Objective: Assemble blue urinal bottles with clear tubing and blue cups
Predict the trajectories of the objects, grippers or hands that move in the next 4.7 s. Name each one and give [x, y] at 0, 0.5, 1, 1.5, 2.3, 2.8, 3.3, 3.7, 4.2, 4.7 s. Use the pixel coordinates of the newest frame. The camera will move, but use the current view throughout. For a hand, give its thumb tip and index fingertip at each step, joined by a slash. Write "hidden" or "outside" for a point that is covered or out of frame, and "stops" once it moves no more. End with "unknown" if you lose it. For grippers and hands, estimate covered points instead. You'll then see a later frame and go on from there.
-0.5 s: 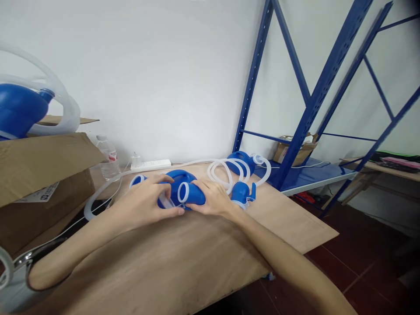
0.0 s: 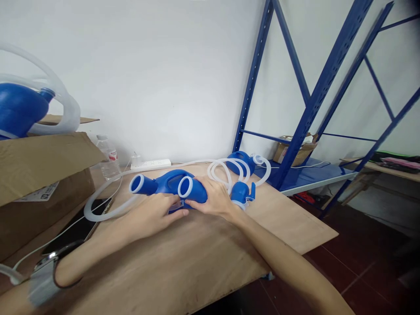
blue cup with handle and spout: [196, 191] [212, 185] [195, 196] [193, 202] [191, 202] [190, 204] [188, 202] [180, 201] [168, 188] [170, 199]
clear lid with strap: [160, 213] [153, 227] [165, 233] stops
white plastic rim ring: [185, 186] [204, 181] [184, 194] [182, 201] [180, 203] [176, 217] [166, 222] [157, 226] stops
long clear tubing: [187, 163] [187, 163] [187, 163] [187, 163] [187, 163] [187, 163] [187, 163] [187, 163] [187, 163] [204, 167]
left hand: [187, 210]/[182, 211] [185, 209]/[171, 220] [185, 204]/[182, 199] [187, 211]/[177, 214] [186, 214]/[174, 215] [173, 231]/[165, 231] unknown
right hand: [186, 201]/[191, 179] [197, 195]/[202, 173] [188, 205]/[190, 183] [187, 213]/[185, 189] [186, 213]/[183, 189] [188, 213]/[185, 190] [185, 212]/[181, 186] [176, 215]/[178, 187] [195, 180]/[186, 180] [191, 186]/[188, 197]

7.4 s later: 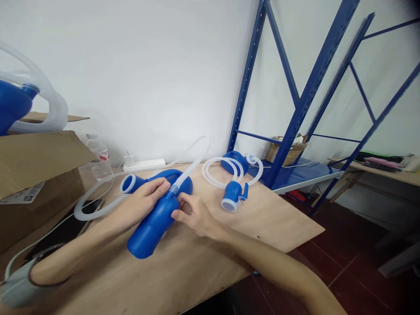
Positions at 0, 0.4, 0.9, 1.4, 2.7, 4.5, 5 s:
blue cup with handle and spout: [156, 223] [167, 230] [170, 238] [168, 239] [170, 202] [153, 229] [157, 227]
long clear tubing: [199, 158] [193, 160] [194, 160] [193, 157] [207, 175] [215, 187] [213, 187]
left hand: [173, 181]/[167, 196] [177, 186]/[168, 202] [176, 195]/[158, 212] [176, 195]/[159, 213] [180, 217]/[178, 186] [169, 226]/[166, 218] [164, 238]/[164, 220]
right hand: [168, 214]/[176, 211] [162, 237]/[162, 200] [170, 254]/[160, 202] [167, 254]/[161, 208] [177, 195]/[171, 190] [177, 205]/[179, 204] [176, 208]/[174, 205]

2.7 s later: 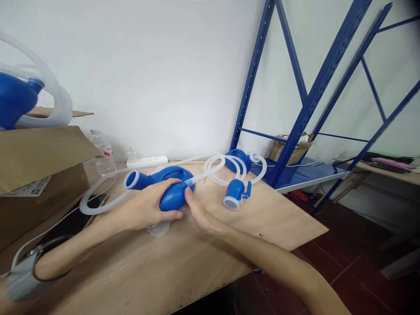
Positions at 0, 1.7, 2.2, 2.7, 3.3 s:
blue cup with handle and spout: [173, 198] [156, 223] [159, 222] [144, 228] [107, 183]
long clear tubing: [210, 171] [217, 184] [215, 184] [215, 187] [208, 195]
left hand: [182, 213]/[181, 182] [172, 221]/[168, 214] [167, 233]/[166, 216] [128, 240]/[148, 201] [122, 185]/[112, 172]
right hand: [180, 191]/[173, 186] [179, 201]/[181, 200] [177, 204]/[176, 201] [180, 211]/[183, 207] [161, 225]/[165, 215]

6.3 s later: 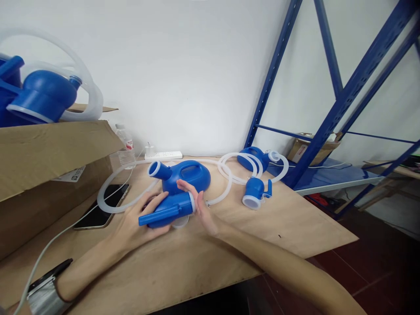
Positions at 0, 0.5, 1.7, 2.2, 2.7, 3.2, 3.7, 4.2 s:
blue cup with handle and spout: [168, 210] [168, 217] [162, 192] [169, 191] [216, 175] [199, 186] [190, 199] [191, 207]
clear lid with strap: [180, 223] [180, 223] [180, 223] [180, 223] [184, 216] [163, 170] [140, 169] [180, 195]
white plastic rim ring: [192, 202] [193, 206] [185, 189] [187, 178] [222, 158] [198, 167] [179, 188] [179, 196]
left hand: [167, 218]/[169, 194] [162, 222]/[174, 212] [164, 201]/[154, 180] [170, 202]/[160, 181] [191, 219]/[187, 205] [167, 177]/[166, 169] [146, 165]/[132, 172] [184, 206]/[184, 181]
right hand: [201, 188]/[176, 180] [199, 196]/[176, 180] [183, 214]/[184, 204] [176, 209]/[177, 183] [221, 163]/[217, 163] [199, 178]/[197, 172] [183, 204]/[183, 187] [184, 210]/[180, 191]

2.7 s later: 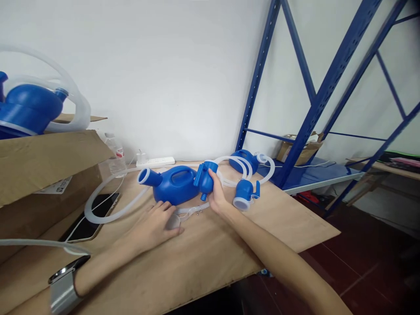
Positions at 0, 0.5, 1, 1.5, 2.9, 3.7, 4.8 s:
blue cup with handle and spout: [206, 179] [189, 191] [180, 205] [180, 212] [184, 217] [172, 212] [173, 215]
clear lid with strap: [173, 222] [149, 178] [127, 177] [166, 201] [166, 203] [158, 198] [158, 202]
white plastic rim ring: [211, 163] [187, 172] [170, 194] [168, 202] [169, 204] [159, 201] [161, 206]
left hand: [182, 224]/[179, 211] [155, 184]/[155, 176] [134, 173]/[121, 181] [172, 212]/[173, 187] [169, 213]/[172, 190] [162, 207]/[167, 191] [169, 209]/[170, 194]
right hand: [210, 168]/[206, 168] [188, 183]/[187, 177] [173, 209]/[174, 192] [173, 216]/[169, 197] [174, 206]/[173, 210] [159, 240]/[165, 191] [165, 225]/[163, 191]

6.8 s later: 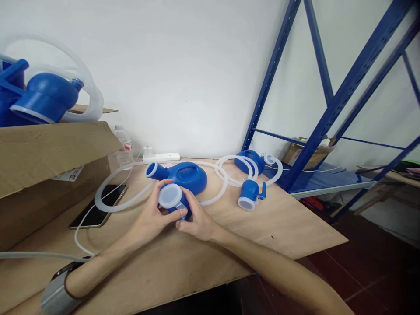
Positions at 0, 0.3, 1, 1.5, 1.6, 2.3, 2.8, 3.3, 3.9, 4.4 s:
blue cup with handle and spout: [178, 206] [179, 208] [164, 202] [174, 204] [178, 203] [175, 221] [175, 221] [175, 214] [175, 204] [172, 204]
clear lid with strap: [170, 196] [168, 198] [150, 184] [158, 199] [162, 202] [151, 223] [151, 223] [152, 211] [156, 199] [153, 202]
white plastic rim ring: [171, 199] [169, 201] [152, 188] [160, 200] [164, 203] [153, 223] [153, 223] [154, 211] [159, 199] [155, 202]
long clear tubing: [224, 189] [224, 189] [224, 189] [199, 177] [208, 171] [219, 185] [187, 184] [195, 197] [228, 186] [200, 189]
left hand: [185, 207]/[173, 182] [182, 207]/[171, 186] [165, 190]/[153, 176] [165, 192]/[164, 188] [169, 196]/[169, 196] [164, 188]/[165, 189] [163, 186]/[165, 193] [169, 221]/[170, 195] [171, 202]/[163, 188] [166, 195]/[161, 198]
right hand: [175, 224]/[173, 187] [175, 227]/[173, 187] [180, 229]/[178, 181] [202, 180]/[198, 178] [207, 175]/[202, 172] [176, 194]/[172, 185] [186, 189]/[180, 181] [196, 200]/[196, 200] [195, 204]/[192, 198] [197, 191]/[198, 191]

